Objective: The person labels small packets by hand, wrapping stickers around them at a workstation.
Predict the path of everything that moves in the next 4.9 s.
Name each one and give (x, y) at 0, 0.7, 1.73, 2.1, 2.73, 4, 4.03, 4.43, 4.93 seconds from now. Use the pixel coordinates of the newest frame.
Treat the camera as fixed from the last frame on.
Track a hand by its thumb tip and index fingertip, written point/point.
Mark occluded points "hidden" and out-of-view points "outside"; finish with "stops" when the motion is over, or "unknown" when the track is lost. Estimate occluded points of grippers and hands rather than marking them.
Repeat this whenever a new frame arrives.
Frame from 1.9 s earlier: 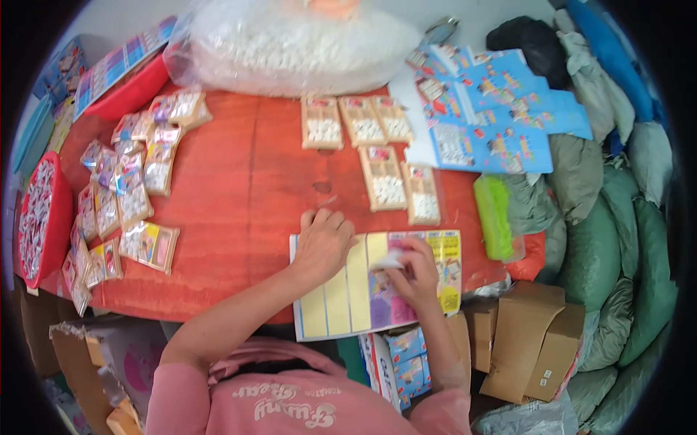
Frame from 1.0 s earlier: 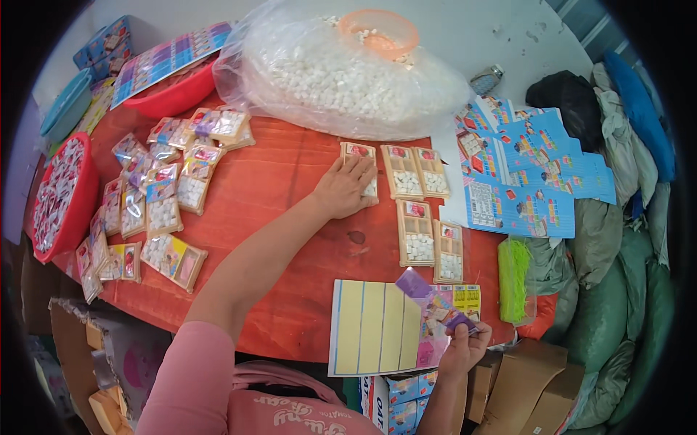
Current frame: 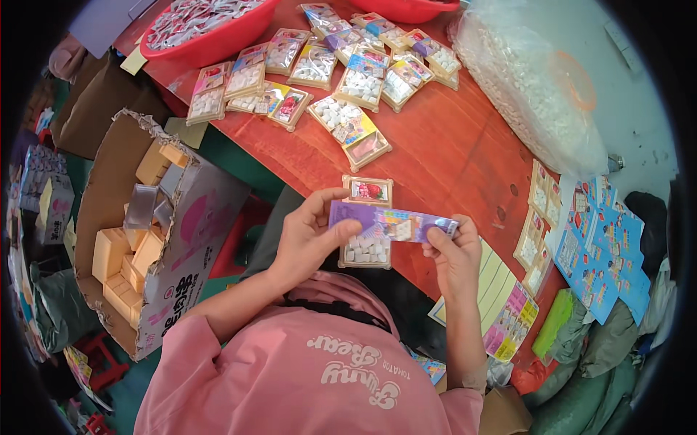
beige candy box: (366, 222) (347, 234) (332, 235) (308, 230) (310, 230) (422, 94) (431, 99) (448, 114) (448, 114)
yellow sticker backing sheet: (487, 301) (487, 301) (487, 301) (487, 301) (487, 301) (486, 302) (484, 304) (466, 301) (462, 305)
purple label sticker: (392, 224) (358, 231) (336, 221) (312, 215) (311, 215) (429, 81) (438, 87) (452, 104) (452, 104)
pink label sticker: (501, 320) (501, 320) (501, 320) (501, 320) (501, 320) (501, 320) (501, 320) (501, 320) (480, 317)
left hand: (353, 225)/(345, 190) (317, 228)/(310, 224) (306, 222)/(329, 223) (302, 218)/(323, 230) (307, 221)/(326, 228) (426, 73)/(416, 56) (437, 80)/(430, 62) (486, 269)/(487, 259) (482, 270)/(483, 268)
right hand: (436, 228)/(447, 217) (382, 229)/(403, 224) (357, 212)/(354, 216) (327, 218)/(331, 221) (328, 214)/(348, 212) (427, 331)/(453, 302) (425, 330)/(450, 302) (403, 318)/(422, 294) (488, 294)/(496, 279)

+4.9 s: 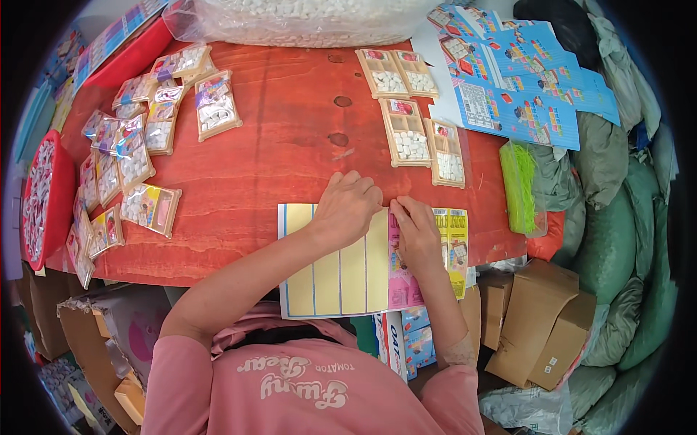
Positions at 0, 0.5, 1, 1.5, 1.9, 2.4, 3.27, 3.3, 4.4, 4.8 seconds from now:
beige candy box: (405, 132) (405, 132) (403, 129) (267, 202) (217, 260) (201, 273) (212, 287) (211, 287) (188, 303) (186, 299)
yellow sticker backing sheet: (374, 259) (393, 247) (397, 261) stops
pink label sticker: (400, 261) (530, 257) (426, 208) (453, 212) (338, 212) (197, 266) (206, 285) (205, 285) (176, 295) (174, 289)
left hand: (375, 206)/(371, 204) (381, 199)/(382, 197) (425, 150)/(426, 123) (293, 236)/(290, 195) (251, 288)/(230, 242) (184, 277)/(174, 257) (194, 294)/(198, 289) (194, 294)/(199, 290) (188, 297)/(200, 291) (185, 292)/(199, 288)
right hand: (403, 223)/(396, 204) (514, 250)/(514, 249) (464, 223)/(470, 224) (489, 230)/(495, 222) (396, 192)/(401, 168) (240, 224)/(253, 203) (228, 266)/(240, 248) (228, 268)/(240, 250) (180, 289)/(187, 289) (184, 287)/(189, 286)

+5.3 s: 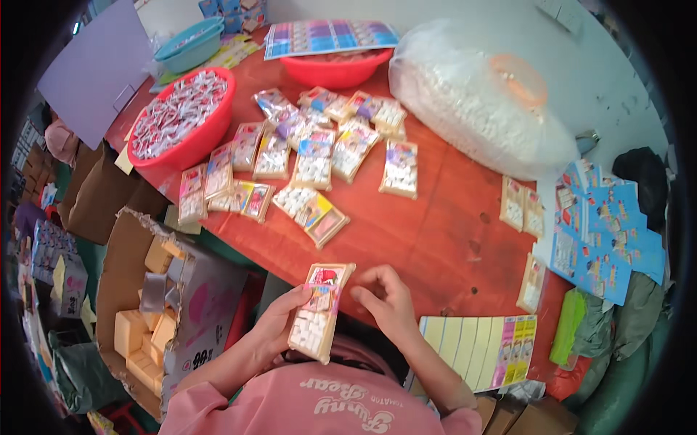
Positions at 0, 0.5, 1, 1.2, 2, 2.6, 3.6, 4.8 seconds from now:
beige candy box: (320, 311) (366, 165) stops
beige candy box: (531, 283) (531, 283) (531, 283) (531, 283) (531, 283) (531, 283) (476, 265) (348, 290)
pink label sticker: (323, 297) (371, 154) (367, 150) stops
pink label sticker: (504, 351) (504, 351) (504, 351) (504, 351) (490, 365) (538, 384) (514, 333) (359, 283)
left hand: (306, 282)/(322, 285) (360, 147)/(355, 145) (448, 285)/(446, 269) (488, 323)/(485, 313) (494, 324)/(490, 319) (501, 318)/(502, 317) (476, 301)/(489, 274) (323, 280)/(314, 264)
right hand: (354, 291)/(363, 283) (430, 331)/(434, 331) (406, 385)/(440, 348) (394, 381)/(427, 342) (499, 337)/(504, 326) (540, 369)/(545, 368) (531, 355)/(535, 354) (400, 276)/(413, 262)

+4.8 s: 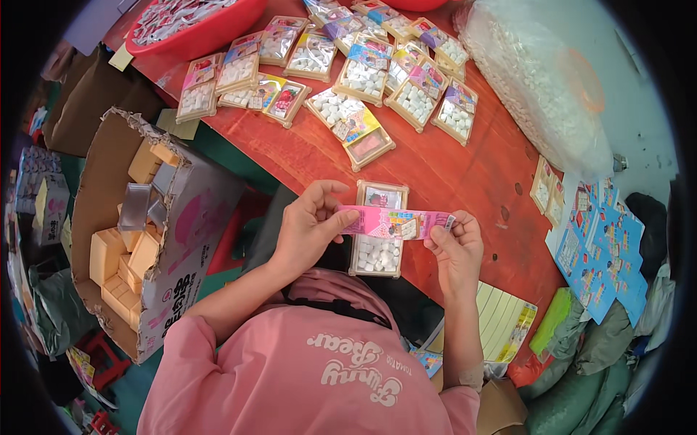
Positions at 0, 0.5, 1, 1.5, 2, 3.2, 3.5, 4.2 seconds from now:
beige candy box: (379, 228) (374, 232) (351, 247) (350, 252) (312, 244) (417, 158) (417, 130) (429, 125)
pink label sticker: (394, 223) (383, 227) (363, 242) (355, 246) (316, 225) (428, 142) (434, 115) (438, 114)
left hand: (353, 212)/(343, 190) (338, 220)/(326, 214) (334, 242)/(336, 236) (328, 241)/(341, 235) (308, 231)/(329, 240) (418, 139)/(415, 136) (427, 109)/(417, 97) (530, 233)/(547, 216)
right hand: (437, 226)/(451, 213) (408, 227)/(430, 221) (383, 240)/(404, 231) (388, 225)/(391, 225) (330, 230)/(332, 234) (431, 244)/(433, 242) (468, 289)/(470, 287) (559, 219)/(564, 217)

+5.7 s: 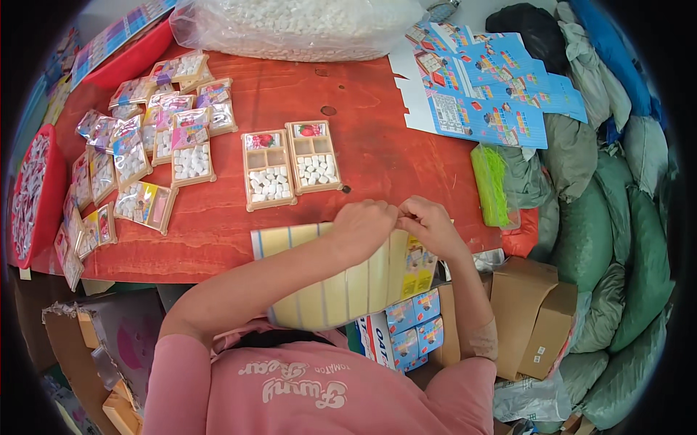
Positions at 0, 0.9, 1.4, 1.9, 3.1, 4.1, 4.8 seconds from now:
beige candy box: (268, 169) (268, 169) (268, 169) (272, 171) (209, 266) (204, 283) (181, 299)
yellow sticker backing sheet: (346, 272) (309, 269) (354, 256) (389, 223) stops
yellow label sticker: (413, 264) (378, 262) (526, 252) (428, 176) (209, 256) (212, 272) (181, 287)
left hand: (383, 226)/(383, 212) (357, 215)/(352, 215) (390, 199)/(390, 194) (304, 164)/(294, 129) (188, 278)/(175, 273) (194, 289)/(195, 285) (185, 290)/(198, 284)
right hand: (399, 222)/(402, 217) (381, 232)/(377, 218) (534, 244)/(532, 244) (462, 199)/(462, 192) (232, 228)/(247, 204) (223, 257)/(232, 233) (174, 287)/(181, 264)

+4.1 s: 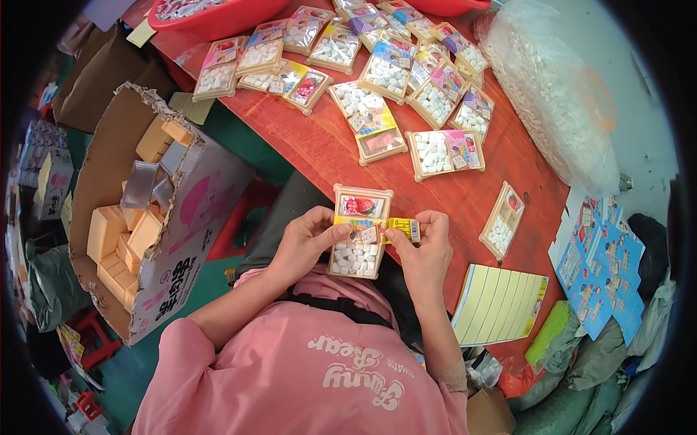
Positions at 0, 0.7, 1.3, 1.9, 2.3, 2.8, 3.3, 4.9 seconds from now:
beige candy box: (359, 232) (327, 226) (327, 224) (315, 87) (317, 73) (335, 71) stops
yellow sticker backing sheet: (498, 306) (498, 306) (498, 306) (498, 306) (501, 301) (479, 304) (457, 304) (483, 357)
yellow label sticker: (371, 228) (337, 215) (338, 214) (319, 69) (327, 61) (363, 65) stops
yellow label sticker: (538, 304) (538, 304) (538, 304) (538, 304) (538, 304) (538, 304) (520, 324) (535, 377)
left hand: (342, 227)/(339, 221) (325, 216)/(343, 224) (327, 213)/(347, 233) (307, 70)/(299, 64) (308, 66)/(306, 52) (510, 282)/(511, 273) (510, 288)/(509, 283) (483, 364)/(488, 368)
right hand: (394, 228)/(418, 219) (348, 217)/(359, 201) (346, 216)/(369, 208) (419, 241)/(424, 241) (467, 297)/(483, 285) (432, 318)/(463, 303) (520, 308)/(530, 293) (530, 397)/(530, 398)

